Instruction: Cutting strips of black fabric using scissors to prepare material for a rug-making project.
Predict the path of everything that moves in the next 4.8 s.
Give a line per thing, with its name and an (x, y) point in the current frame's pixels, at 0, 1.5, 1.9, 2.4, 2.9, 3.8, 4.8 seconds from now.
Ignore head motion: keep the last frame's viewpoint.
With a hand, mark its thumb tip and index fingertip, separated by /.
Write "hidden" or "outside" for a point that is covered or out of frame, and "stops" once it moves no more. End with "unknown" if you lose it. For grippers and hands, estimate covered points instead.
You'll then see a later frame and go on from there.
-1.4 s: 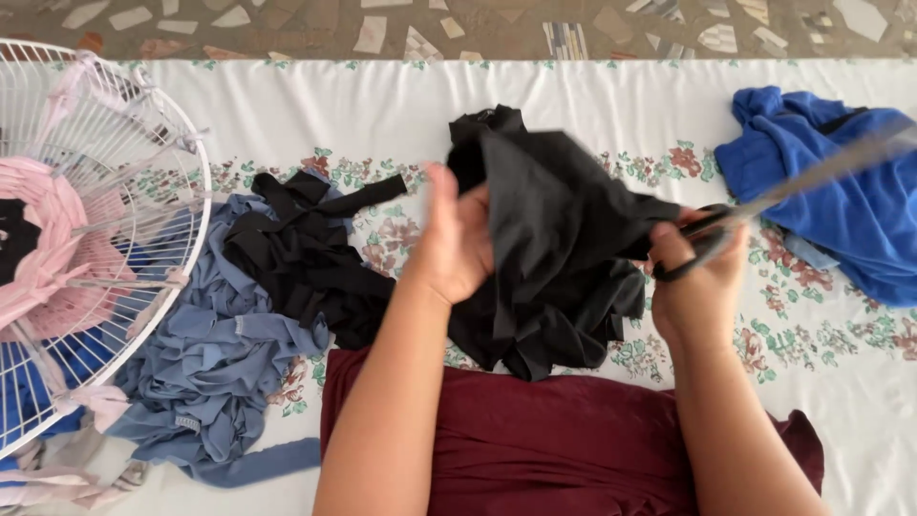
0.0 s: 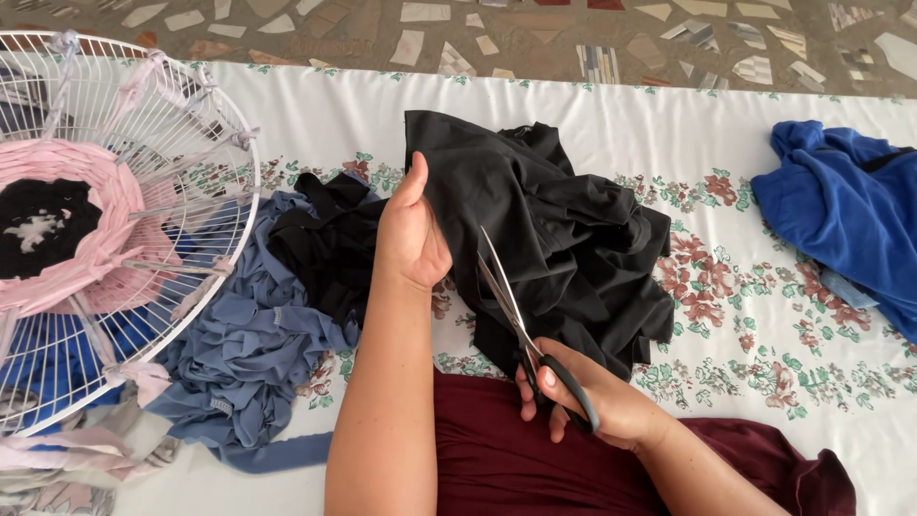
black-handled scissors: (527, 341) (539, 322) (563, 303) (572, 291) (579, 289) (546, 319) (549, 318)
large black fabric piece: (545, 241) (550, 245) (559, 251) (571, 251) (568, 251) (560, 250) (559, 250)
left hand: (419, 156)/(464, 149) (479, 175)/(540, 176) (519, 197)/(567, 188) (542, 210)/(560, 170) (551, 214)/(555, 172) (489, 188)/(526, 182) (493, 188)/(536, 190)
right hand: (539, 368)/(523, 378) (533, 342)/(536, 368) (573, 326)/(546, 349) (583, 315)/(552, 345) (587, 309)/(554, 336) (542, 344)/(543, 363) (552, 347)/(549, 368)

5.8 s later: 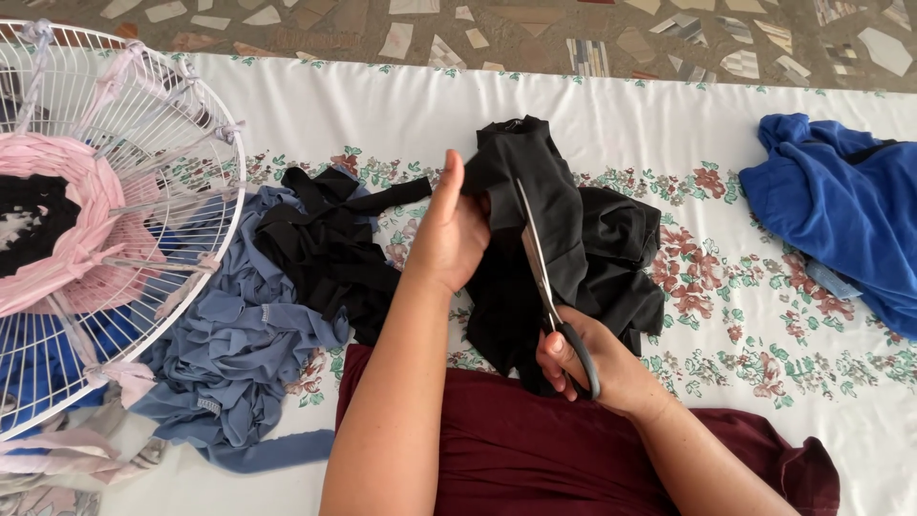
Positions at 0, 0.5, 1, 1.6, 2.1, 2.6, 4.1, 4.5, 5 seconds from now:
black-handled scissors: (550, 307) (541, 316) (547, 312) (550, 305) (545, 308) (550, 313) (567, 302) (586, 295) (537, 304)
large black fabric piece: (559, 244) (554, 240) (560, 240) (558, 241) (552, 241) (556, 244) (569, 247) (557, 164) (530, 183)
left hand: (454, 149)/(513, 143) (438, 153)/(504, 154) (496, 252)/(524, 204) (507, 261)/(524, 207) (497, 197)/(491, 177) (494, 252)/(496, 194) (519, 260)/(528, 211) (526, 188)/(520, 138) (494, 264)/(473, 161)
right hand: (546, 330)/(543, 349) (537, 348)/(540, 361) (555, 347)/(549, 360) (552, 339)/(550, 355) (541, 340)/(549, 355) (555, 340)/(547, 356) (575, 326)/(561, 345) (561, 350)/(558, 336) (536, 345)/(554, 352)

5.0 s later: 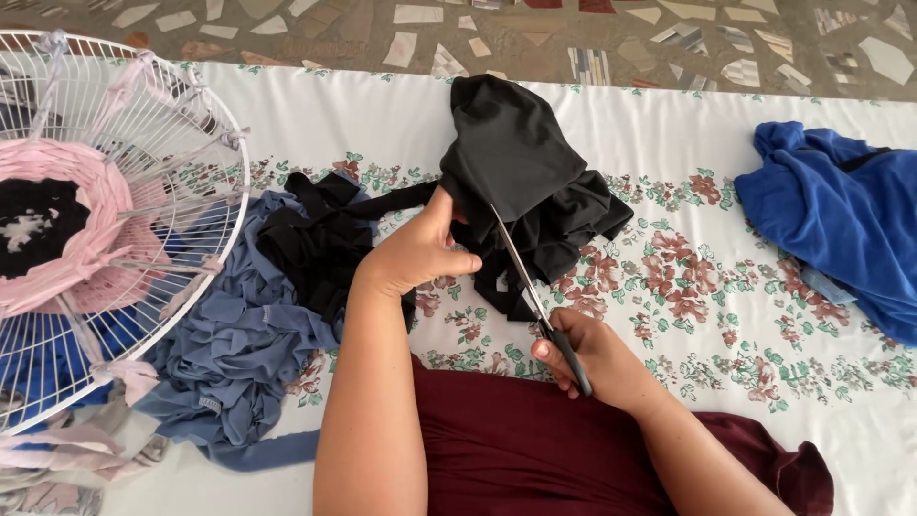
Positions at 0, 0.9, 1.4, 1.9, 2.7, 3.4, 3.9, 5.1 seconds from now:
black-handled scissors: (536, 305) (534, 311) (540, 307) (540, 307) (544, 298) (548, 294) (553, 291) (540, 299)
left hand: (492, 266)/(472, 165) (440, 176)/(464, 160) (457, 176)/(472, 157) (455, 172)/(474, 155) (482, 187)/(501, 161) (486, 186)/(506, 160) (504, 199)/(521, 180) (506, 235)/(495, 186)
right hand: (534, 346)/(553, 353) (530, 353)/(550, 356) (535, 348)/(554, 356) (536, 347)/(555, 354) (550, 325)/(529, 332) (553, 321)/(539, 340) (563, 308)/(545, 337) (546, 323)/(543, 345)

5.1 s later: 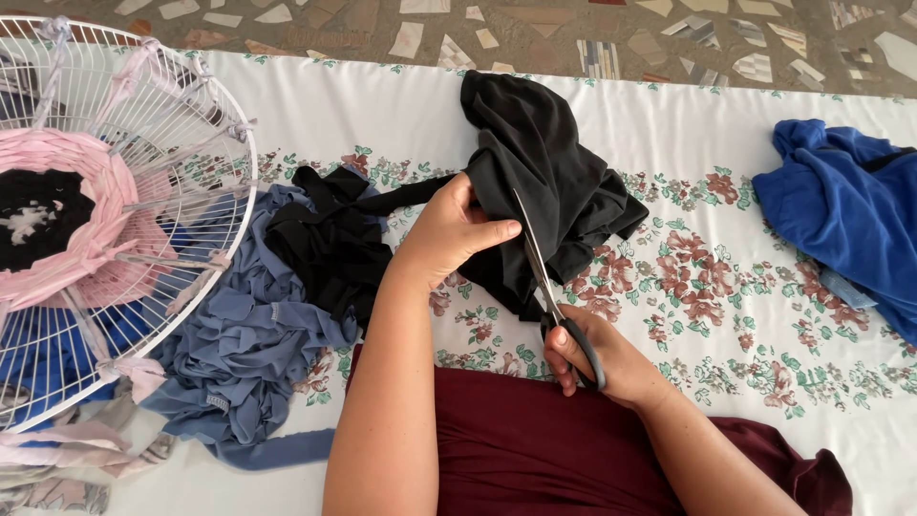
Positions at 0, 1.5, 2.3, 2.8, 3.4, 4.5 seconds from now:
black-handled scissors: (549, 298) (549, 299) (535, 318) (536, 308) (539, 309) (592, 334)
large black fabric piece: (545, 186) (544, 189) (530, 190) (519, 203) (525, 202) (519, 207)
left hand: (515, 234)/(504, 183) (483, 176)/(495, 161) (458, 168)/(522, 164) (430, 137)/(469, 137) (432, 147)/(437, 157) (413, 150)/(446, 126)
right hand: (554, 323)/(550, 345) (549, 324)/(550, 345) (542, 366)/(547, 367) (536, 344)/(545, 358) (535, 348)/(549, 361) (595, 393)/(592, 360)

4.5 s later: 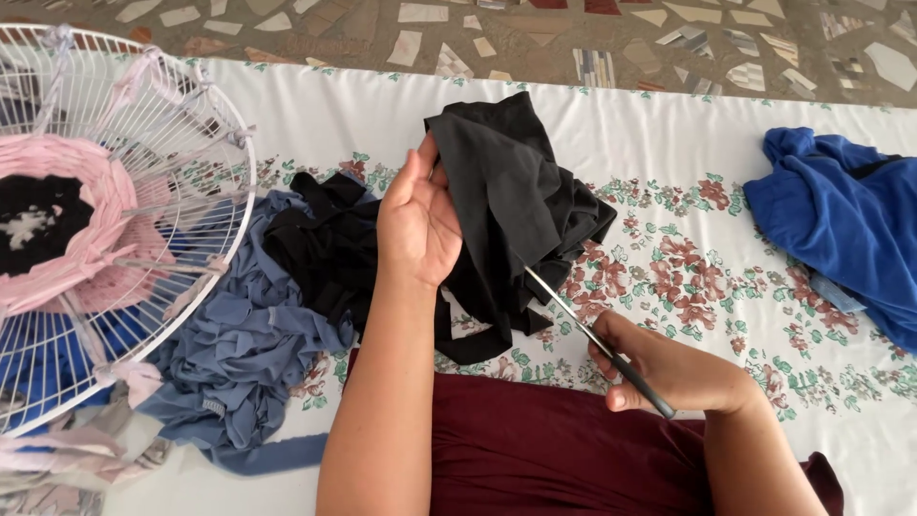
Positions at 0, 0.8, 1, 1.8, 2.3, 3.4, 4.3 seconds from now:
black-handled scissors: (590, 337) (612, 293) (549, 359) (546, 330) (547, 328) (546, 320) (545, 319)
left hand: (410, 158)/(443, 133) (523, 185)/(553, 190) (439, 171)/(493, 172) (395, 166)/(459, 168) (429, 219)/(458, 210) (455, 206)/(497, 208) (457, 211)/(504, 220)
right hand: (594, 396)/(592, 363) (545, 331)/(567, 320) (526, 378)/(545, 354) (561, 365)/(562, 374) (569, 371)/(564, 376) (571, 360)/(541, 355) (565, 355)/(542, 355)

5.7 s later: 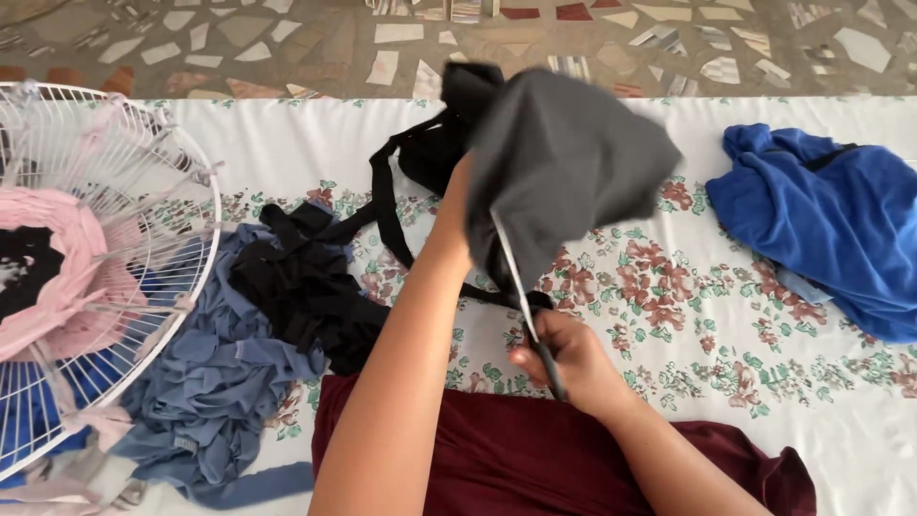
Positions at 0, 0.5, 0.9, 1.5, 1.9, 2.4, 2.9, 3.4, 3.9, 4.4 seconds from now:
black-handled scissors: (527, 318) (500, 347) (523, 331) (513, 335) (514, 329) (517, 326) (522, 328) (537, 311) stops
large black fabric piece: (552, 169) (530, 216) (501, 229) (496, 223) (507, 224) (513, 223) stops
left hand: (541, 151)/(552, 111) (483, 166)/(503, 136) (412, 174)/(458, 148) (367, 180)/(431, 165) (433, 193)/(471, 186) (439, 192)/(478, 182) (446, 196)/(489, 187) (481, 210)/(523, 206) (490, 212)/(536, 204) (485, 208)/(535, 198)
right hand: (511, 360)/(529, 358) (504, 392)/(534, 384) (518, 381)/(544, 371) (515, 375)/(518, 381) (518, 371)/(509, 369) (523, 368)/(515, 372) (527, 366)/(520, 374) (543, 350)/(524, 350) (544, 346)/(529, 349) (536, 349)/(536, 361)

